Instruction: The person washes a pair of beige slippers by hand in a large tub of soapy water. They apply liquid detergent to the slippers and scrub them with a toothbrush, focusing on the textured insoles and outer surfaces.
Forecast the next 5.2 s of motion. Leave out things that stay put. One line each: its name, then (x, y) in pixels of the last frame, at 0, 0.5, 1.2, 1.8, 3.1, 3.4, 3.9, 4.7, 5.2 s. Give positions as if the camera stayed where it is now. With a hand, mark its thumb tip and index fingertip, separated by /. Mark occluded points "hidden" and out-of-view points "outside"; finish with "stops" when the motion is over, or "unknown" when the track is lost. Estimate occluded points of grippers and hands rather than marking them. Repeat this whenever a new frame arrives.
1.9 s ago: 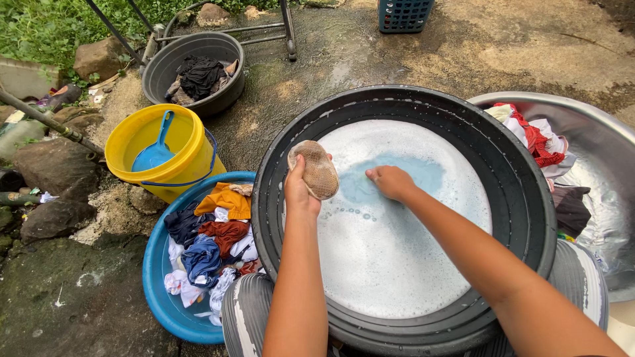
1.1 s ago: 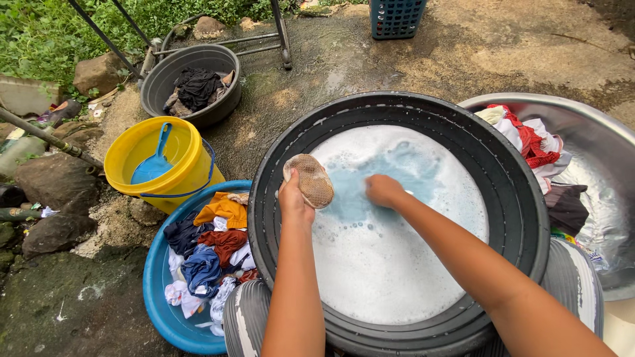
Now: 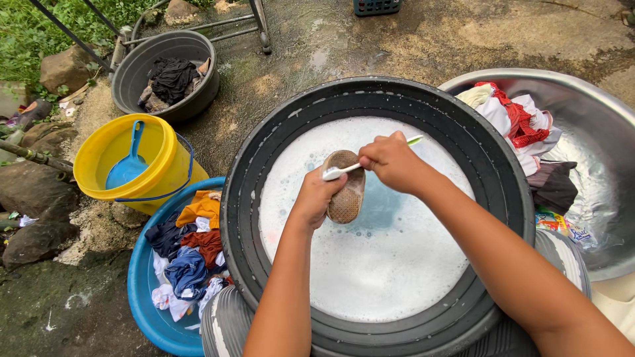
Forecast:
small beige slipper: (345, 188) (348, 193) (357, 208) (361, 215) (360, 195) (355, 189) (362, 190) (351, 185) (349, 183)
white and green toothbrush: (372, 159) (392, 144) (395, 149) (388, 156) (401, 141) (401, 138) (389, 144) (408, 140) (400, 141)
left hand: (345, 175)/(349, 162) (348, 181)/(352, 168) (367, 200)/(372, 184) (373, 210)/(376, 200) (361, 177)/(367, 170) (354, 170)/(360, 164) (359, 170)/(365, 163) (350, 171)/(354, 160) (323, 158)/(347, 161)
right hand: (363, 155)/(369, 165) (374, 147)/(379, 154) (375, 149)/(387, 163) (371, 160)/(384, 169) (383, 135)/(395, 152) (385, 130)/(394, 148) (375, 133)/(385, 153) (381, 131)/(391, 152) (377, 135)/(391, 153)

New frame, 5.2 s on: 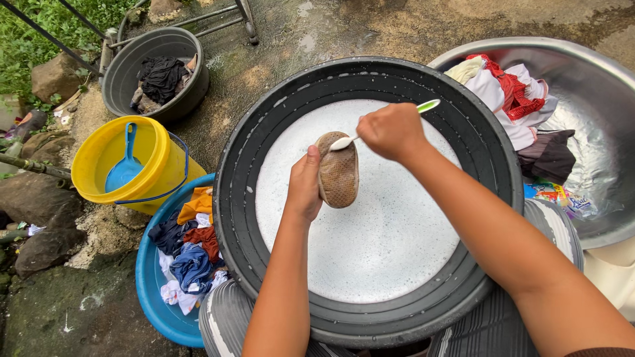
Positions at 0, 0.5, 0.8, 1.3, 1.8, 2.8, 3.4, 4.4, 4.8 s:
small beige slipper: (337, 171) (335, 171) (335, 170) (327, 179) (319, 217) (331, 177) (338, 183) stops
white and green toothbrush: (385, 125) (368, 145) (370, 142) (396, 141) (377, 186) (380, 136) (380, 136) (374, 133) (390, 125)
left hand: (309, 147)/(335, 149) (305, 146)/(328, 145) (307, 145)/(329, 144) (308, 159)/(322, 164) (316, 191)/(311, 188) (326, 164)/(331, 150) (335, 169)/(340, 155) (345, 162)/(349, 152) (342, 163)/(346, 154)
right hand: (361, 120)/(377, 138) (346, 140)/(364, 156) (348, 139)/(364, 154) (367, 133)/(382, 152) (346, 184)/(342, 180) (342, 140)/(354, 149) (342, 140)/(353, 154) (349, 131)/(363, 148) (357, 118)/(373, 138)

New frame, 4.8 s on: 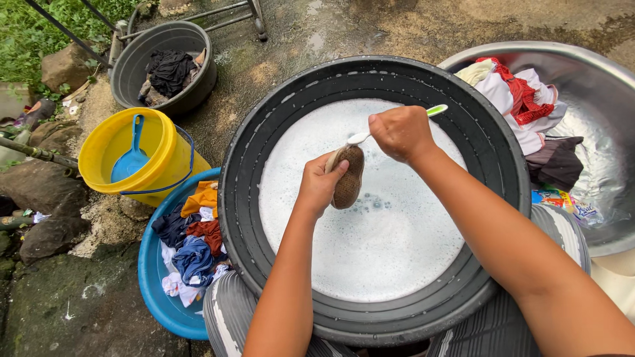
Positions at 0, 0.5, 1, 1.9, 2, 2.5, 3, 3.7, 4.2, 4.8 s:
small beige slipper: (346, 178) (350, 182) (351, 181) (326, 162) (323, 152) (348, 169) (349, 159) (352, 155) (346, 158) (341, 155)
white and green toothbrush: (397, 124) (380, 132) (380, 133) (391, 172) (373, 151) (376, 136) (392, 126) (395, 124) (384, 129) (382, 133)
left hand: (348, 161)/(352, 153) (350, 161)/(355, 152) (348, 158)/(353, 148) (318, 160)/(319, 156) (319, 158)/(319, 153) (342, 158)/(348, 149) (337, 158)/(344, 149) (344, 160)/(348, 149) (345, 167)/(346, 145) (340, 164)/(342, 140)
right hand: (365, 116)/(379, 137) (353, 132)/(368, 146) (358, 123)/(372, 143) (358, 154)/(367, 169) (351, 137)/(361, 160) (348, 131)/(363, 146) (358, 126)/(372, 137) (360, 119)/(374, 138) (351, 129)/(371, 146) (352, 131)/(371, 147)

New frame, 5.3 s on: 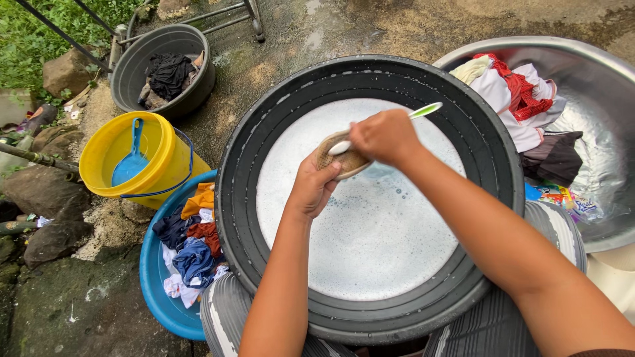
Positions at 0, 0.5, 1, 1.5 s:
small beige slipper: (341, 157) (347, 156) (341, 160) (365, 165)
white and green toothbrush: (385, 128) (392, 121) (377, 138) (405, 117)
left hand: (339, 160)/(341, 139) (340, 164)/(343, 142) (349, 169)/(348, 144) (353, 173)/(356, 151)
right hand: (355, 122)/(367, 140) (355, 121)/(373, 139) (348, 137)/(368, 152) (364, 114)/(381, 133)

